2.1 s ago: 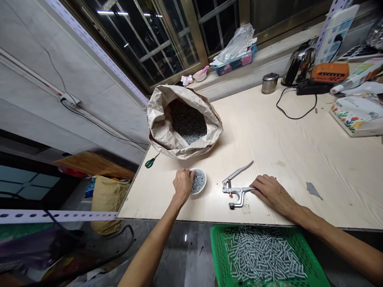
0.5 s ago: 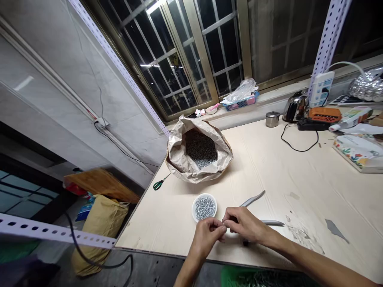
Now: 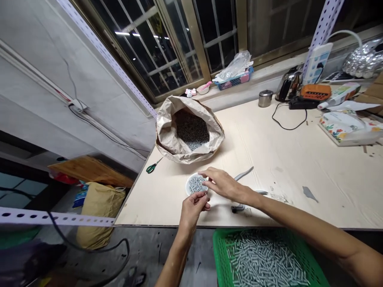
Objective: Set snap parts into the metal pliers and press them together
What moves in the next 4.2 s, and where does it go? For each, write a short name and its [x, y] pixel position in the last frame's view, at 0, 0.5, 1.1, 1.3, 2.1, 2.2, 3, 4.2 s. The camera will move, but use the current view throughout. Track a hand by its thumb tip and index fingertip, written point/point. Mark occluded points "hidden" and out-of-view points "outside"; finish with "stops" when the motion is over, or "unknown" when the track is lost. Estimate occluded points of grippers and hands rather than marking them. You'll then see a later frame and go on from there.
metal snap pliers: [243, 190] [239, 192] [239, 193] [239, 195] [241, 200] [241, 200] [248, 193] [239, 198]
small metal snap part: [206, 193] [231, 198] [233, 203] [233, 207] [235, 212] [235, 212] hidden hidden
left hand: [210, 195]/[206, 192] [232, 197]/[229, 201] [238, 203]/[231, 210] [239, 206]/[231, 212] [241, 212]/[231, 220] [239, 211]/[230, 219] [252, 196]/[250, 193] [206, 189]/[207, 191]
right hand: [204, 182]/[199, 178] [249, 192]/[249, 195] [250, 193]/[250, 199] [249, 195]/[249, 200] [257, 205]/[247, 185] [258, 206]/[249, 187] [254, 191]/[256, 193] [256, 198]/[254, 200]

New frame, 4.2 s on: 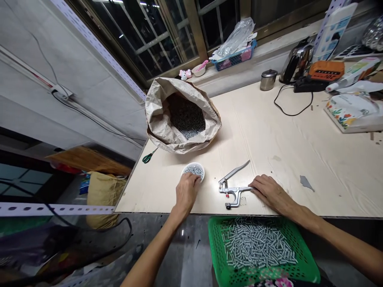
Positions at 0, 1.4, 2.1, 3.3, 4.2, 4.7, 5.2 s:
left hand: [201, 180]/[203, 181] [226, 196]/[225, 201] [232, 202]/[227, 209] stops
right hand: [252, 188]/[250, 189] [253, 186]/[252, 191] [250, 182]/[249, 182] [243, 167]/[241, 168] [248, 173]/[244, 171] [253, 205]/[244, 171] [253, 199]/[248, 176]

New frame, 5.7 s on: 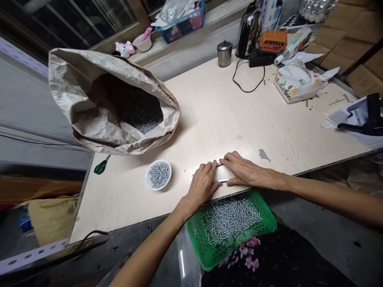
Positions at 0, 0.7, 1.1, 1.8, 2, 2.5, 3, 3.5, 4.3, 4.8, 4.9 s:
metal snap pliers: [217, 175] [206, 182] [206, 179] [207, 178] [207, 179] [206, 179] [206, 182] [207, 183] [208, 182] [208, 182] [210, 177]
left hand: [222, 181]/[220, 163] [194, 180]/[192, 184] [197, 191]/[194, 195] [164, 176]/[165, 177] [162, 176]/[164, 178] [181, 191]/[186, 185] [201, 192]/[200, 193] [204, 194]/[201, 200] [209, 194]/[202, 201] [206, 189]/[203, 189] [215, 185]/[210, 173]
right hand: [227, 181]/[220, 168] [222, 179]/[219, 170] [220, 176]/[222, 176] [220, 175]/[222, 176] [220, 175]/[222, 176] [221, 174]/[222, 176] [225, 179]/[219, 182] [224, 175]/[225, 179] [224, 182]/[213, 158] [222, 180]/[217, 167] [222, 181]/[217, 168]

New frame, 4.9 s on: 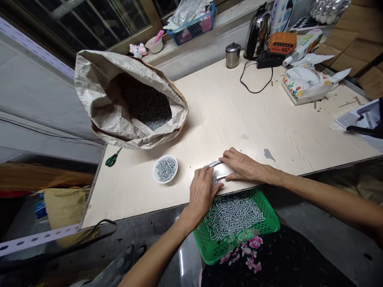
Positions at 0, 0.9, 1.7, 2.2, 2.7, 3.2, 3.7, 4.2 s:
metal snap pliers: [215, 174] [209, 178] [209, 178] [209, 178] [209, 178] [209, 178] [209, 177] [207, 180]
left hand: [219, 181]/[215, 169] [198, 178]/[196, 186] [165, 169]/[165, 172] [161, 169]/[164, 170] [159, 162]/[162, 161] [155, 166]/[162, 167] [197, 183]/[197, 187] [202, 189]/[200, 194]
right hand: [226, 178]/[222, 165] [227, 179]/[221, 168] [226, 174]/[225, 174] stops

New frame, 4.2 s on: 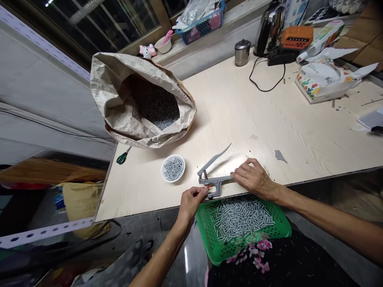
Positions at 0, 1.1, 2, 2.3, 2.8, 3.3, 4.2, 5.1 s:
metal snap pliers: [215, 179] [217, 179] [213, 178] [214, 179] [216, 178] [215, 177] [223, 169] [218, 177]
left hand: [210, 188]/[207, 193] [214, 189]/[209, 197] [213, 189]/[208, 197] [212, 190]/[209, 197] [213, 190]/[210, 195] [213, 189]/[209, 196] [229, 174]/[229, 163] [197, 186]/[200, 186]
right hand: [236, 175]/[232, 177] [225, 155]/[222, 154] [211, 148]/[215, 152] [216, 151]/[219, 153] [231, 180]/[218, 155] [232, 177]/[226, 161] [232, 170]/[228, 160] [231, 174]/[234, 175]

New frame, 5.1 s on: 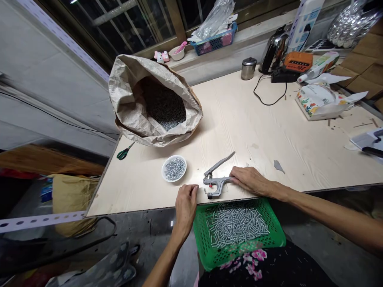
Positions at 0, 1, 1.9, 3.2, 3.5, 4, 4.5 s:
left hand: [197, 187]/[199, 187] [179, 166]/[177, 169] [211, 183]/[209, 183] [214, 192]/[210, 197] [214, 191]/[210, 196] [225, 185]/[222, 170] [227, 177]/[226, 174]
right hand: [231, 178]/[233, 180] [232, 175]/[233, 177] [233, 175]/[232, 181] [230, 187]/[222, 163] [230, 185]/[223, 162] [230, 184]/[224, 167] [230, 175]/[230, 175]

